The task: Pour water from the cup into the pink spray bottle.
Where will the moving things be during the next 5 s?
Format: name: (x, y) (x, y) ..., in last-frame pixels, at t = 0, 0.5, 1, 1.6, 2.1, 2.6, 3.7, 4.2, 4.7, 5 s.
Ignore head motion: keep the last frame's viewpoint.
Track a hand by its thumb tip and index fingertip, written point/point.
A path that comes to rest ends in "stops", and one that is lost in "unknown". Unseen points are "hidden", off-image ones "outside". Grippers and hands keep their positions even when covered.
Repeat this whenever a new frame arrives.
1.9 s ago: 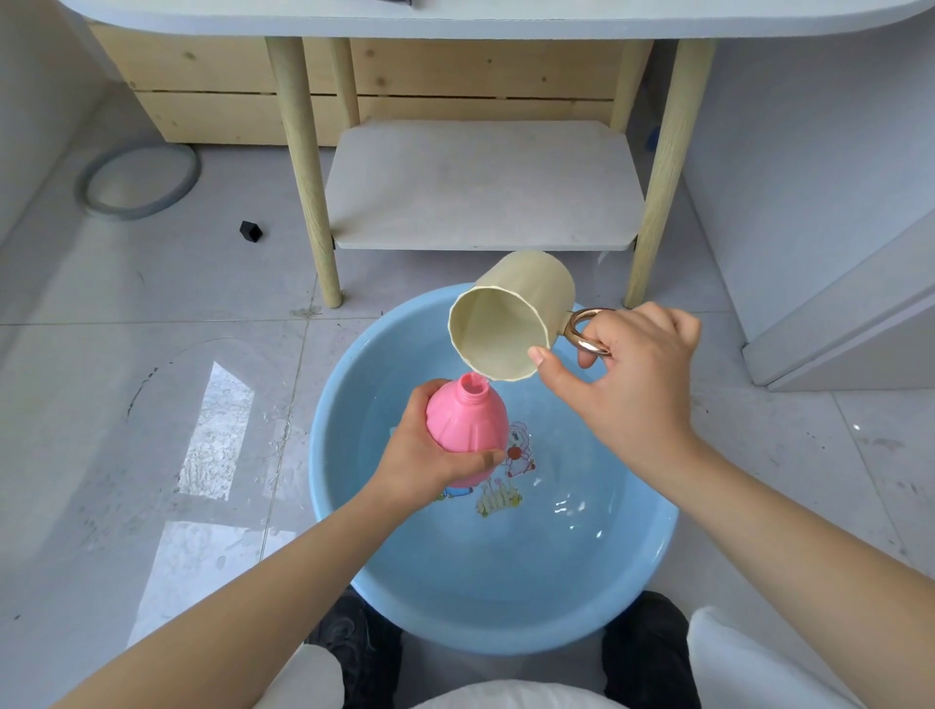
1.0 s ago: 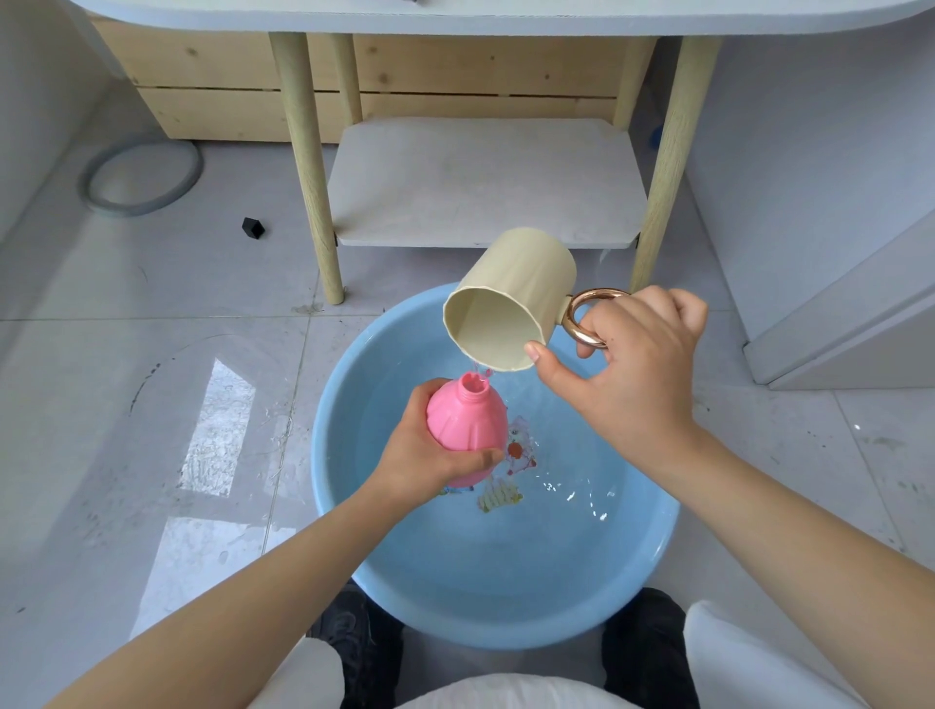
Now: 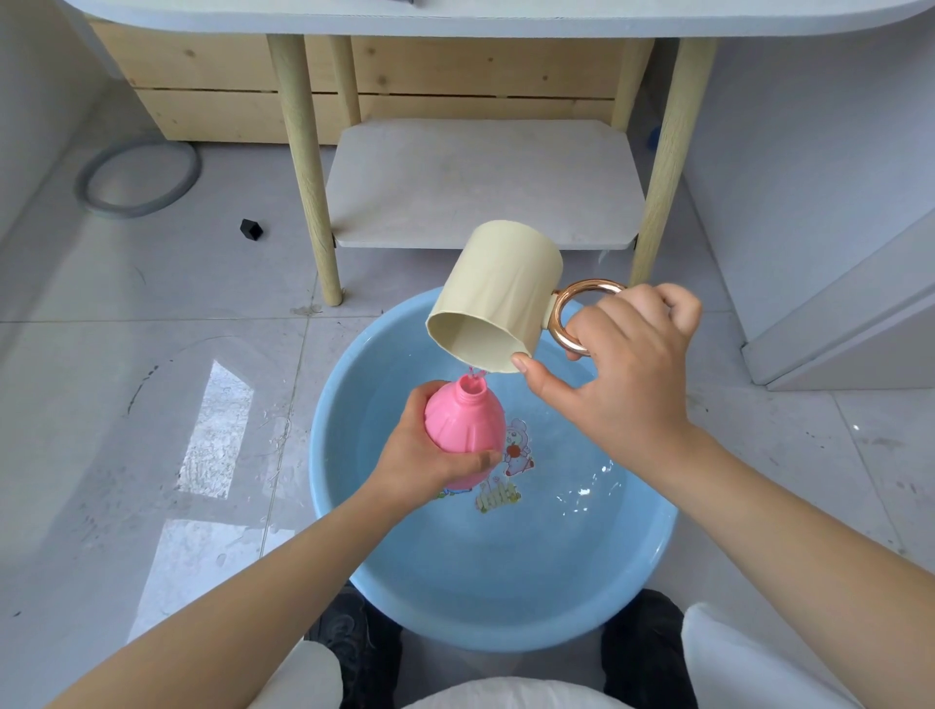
cream cup with gold ring handle: (495, 295) (487, 298) (514, 295) (535, 381) (523, 394) (524, 343) (503, 315) (499, 306) (495, 301) (490, 301)
right hand: (525, 333)/(584, 349) (518, 339)/(580, 351) (533, 327)/(585, 348) (559, 429)/(579, 413) (538, 391)/(585, 413) (554, 352)/(610, 386) (523, 350)/(576, 365) (523, 341)/(579, 358) stops

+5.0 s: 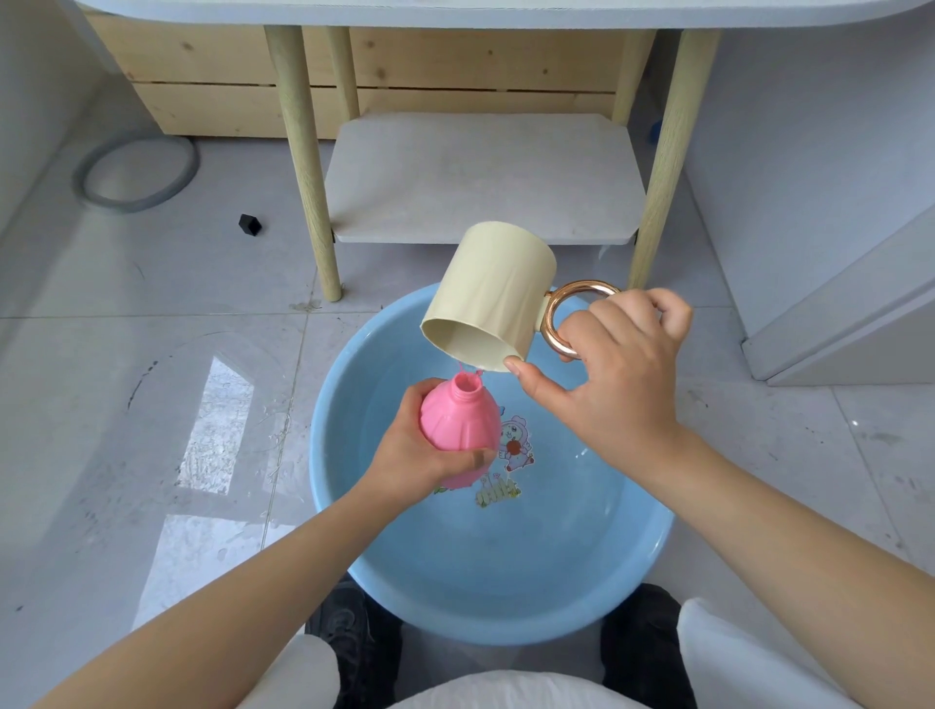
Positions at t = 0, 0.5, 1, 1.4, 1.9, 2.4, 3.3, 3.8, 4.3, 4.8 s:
cream cup with gold ring handle: (489, 295) (481, 290) (530, 311) (538, 378) (523, 359) (498, 327) (488, 306) (490, 303) (481, 305) (470, 306)
right hand: (519, 336)/(576, 349) (513, 335)/(573, 348) (536, 339)/(580, 349) (560, 426)/(582, 404) (546, 361)/(598, 384) (523, 354)/(577, 372) (518, 343)/(577, 359) (515, 339)/(576, 357) (510, 345)/(572, 357) (503, 348)/(566, 358)

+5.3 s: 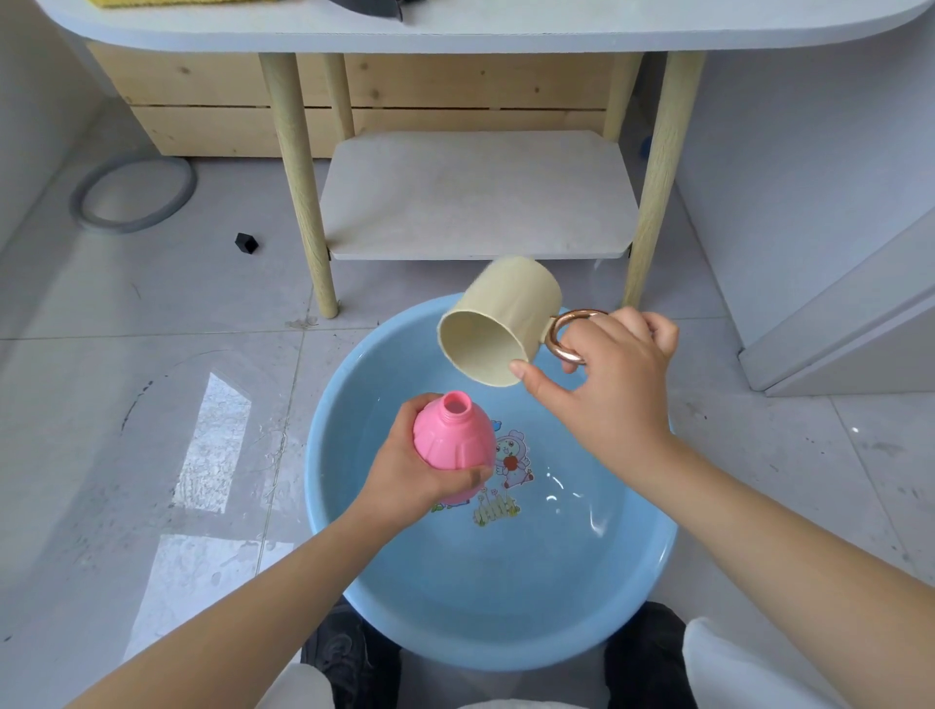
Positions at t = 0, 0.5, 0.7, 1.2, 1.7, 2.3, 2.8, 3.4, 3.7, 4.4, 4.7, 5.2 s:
cream cup with gold ring handle: (501, 320) (538, 406) (527, 427) (522, 365) (493, 335) (481, 326) (476, 324) (474, 321) (474, 320) (463, 326) (461, 325) (537, 339)
pink spray bottle: (454, 441) (444, 443) (444, 443) (450, 441) (457, 443) (460, 444) (459, 445) (456, 443) (456, 442) (456, 442) (455, 440) (434, 423)
left hand: (489, 472)/(448, 398) (478, 473)/(441, 402) (477, 474)/(440, 404) (487, 473)/(445, 401) (493, 473)/(452, 400) (493, 474)/(453, 401) (491, 474)/(453, 401) (490, 474)/(451, 400) (490, 473)/(452, 400) (490, 470)/(452, 399) (489, 468)/(448, 397) (470, 446)/(427, 377)
right hand: (516, 353)/(569, 363) (560, 457)/(582, 437) (535, 446)/(570, 437) (549, 374)/(606, 396) (516, 368)/(572, 382) (506, 361)/(567, 376) (507, 361)/(569, 372) (503, 360)/(567, 370) (504, 361)/(568, 370) (494, 367)/(562, 373) (494, 364)/(561, 373) (564, 325)/(617, 370)

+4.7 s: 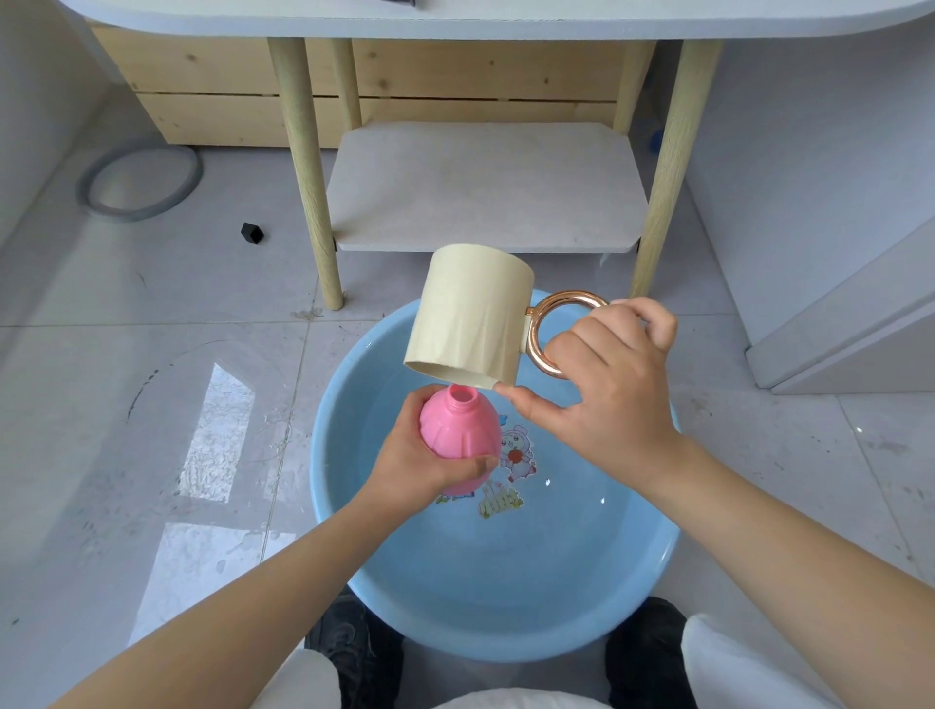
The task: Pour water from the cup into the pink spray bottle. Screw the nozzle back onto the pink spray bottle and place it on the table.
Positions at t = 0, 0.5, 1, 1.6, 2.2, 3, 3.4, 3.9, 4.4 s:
cream cup with gold ring handle: (470, 316) (545, 333) (560, 185) outside outside stops
pink spray bottle: (460, 433) (440, 415) (411, 232) outside outside outside outside outside (616, 87)
black spray nozzle: outside outside outside outside outside outside outside outside (326, 85)
left hand: (494, 461)/(455, 390) (476, 438)/(433, 369) (476, 255)/(400, 165) outside outside outside outside outside (373, 42)/(325, 21)
right hand: (503, 356)/(570, 366) (572, 318)/(625, 364) (666, 134)/(669, 197) outside outside (453, 69)/outside (497, 5)/outside outside (559, 152)/(652, 1)

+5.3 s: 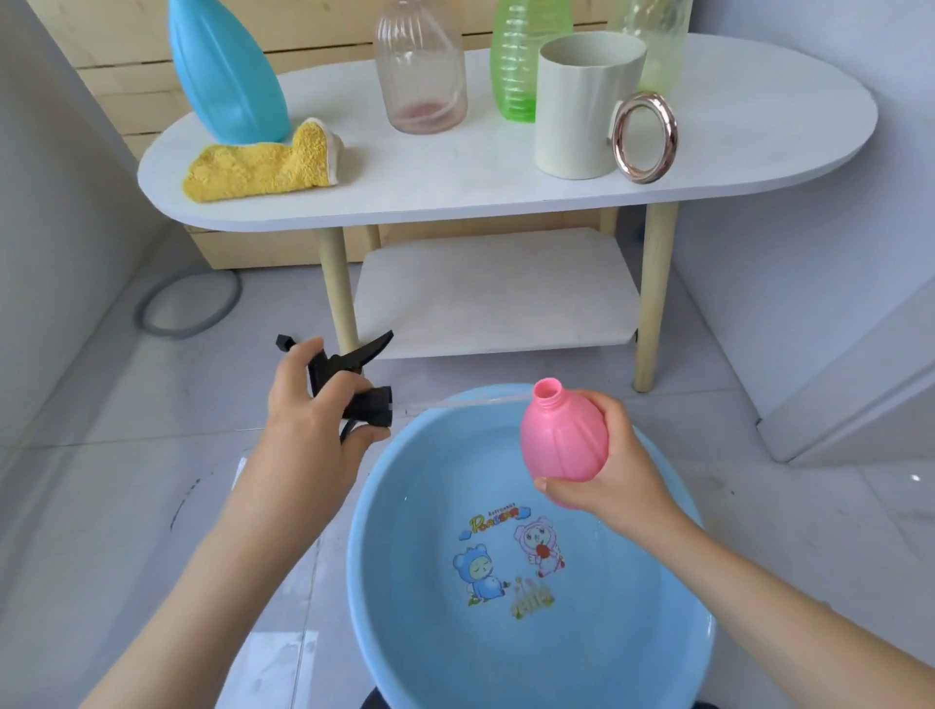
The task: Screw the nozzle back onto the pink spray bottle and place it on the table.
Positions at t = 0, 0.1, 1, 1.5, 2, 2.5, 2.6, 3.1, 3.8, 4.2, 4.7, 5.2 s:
pink spray bottle: (564, 437) (560, 443) (538, 486) (535, 504) (532, 506) (533, 504) (534, 505) (537, 509) (532, 513) (534, 517) (539, 509) (545, 506)
black spray nozzle: (340, 377) (344, 377) (513, 391) (528, 401) (542, 416) (533, 426) (534, 432) (520, 428) (525, 405) (540, 424) (514, 428) (520, 423)
left hand: (368, 427)/(368, 393) (375, 432)/(376, 398) (510, 413)/(496, 337) (514, 429)/(522, 378) (536, 455)/(516, 366) (497, 448)/(536, 364) (491, 441)/(543, 377) (514, 418)/(548, 394) (525, 414)/(538, 412) (525, 416)/(553, 377) (523, 430)/(533, 377) (513, 420)/(534, 378)
right hand: (533, 484)/(572, 395) (533, 493)/(568, 398) (513, 540)/(542, 437) (516, 554)/(531, 443) (510, 554)/(528, 446) (511, 547)/(528, 435) (515, 548)/(531, 439) (521, 559)/(535, 448) (516, 565)/(529, 451) (515, 568)/(526, 457) (521, 556)/(536, 449) (523, 555)/(540, 449)

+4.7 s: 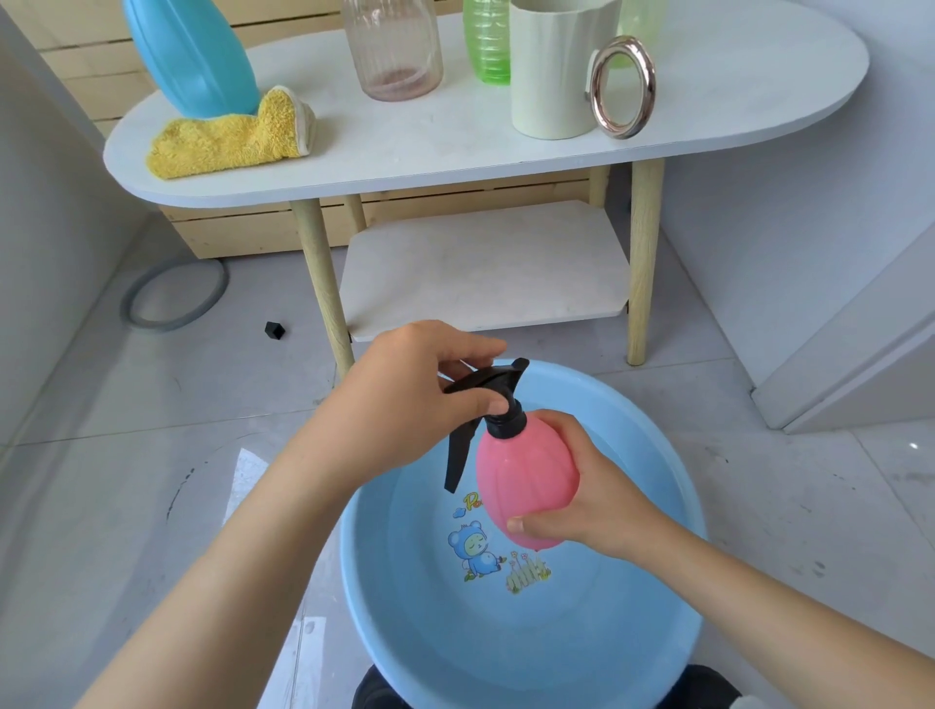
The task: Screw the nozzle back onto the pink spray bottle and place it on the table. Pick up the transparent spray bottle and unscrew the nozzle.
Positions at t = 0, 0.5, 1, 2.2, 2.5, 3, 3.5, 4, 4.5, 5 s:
pink spray bottle: (526, 478) (533, 475) (530, 479) (468, 172) (333, 13) outside (278, 25) (279, 24) (274, 12) (274, 12)
black spray nozzle: (491, 392) (498, 387) (482, 395) outside outside outside outside stops
transparent spray bottle with brown nozzle: (393, 39) (393, 39) (393, 39) (393, 39) (393, 39) (393, 39) (393, 39) (393, 39) (408, 21) (402, 30)
left hand: (504, 397)/(514, 343) (495, 388)/(516, 345) (520, 427)/(506, 399) (412, 109)/(402, 146) outside outside outside outside/(224, 15) outside (363, 13)/outside
right hand: (509, 526)/(522, 418) (512, 525)/(525, 419) (522, 528)/(513, 422) (401, 206)/(497, 70) (283, 39)/outside outside (275, 31)/outside (308, 53)/(323, 3) (410, 32)/outside (383, 49)/outside

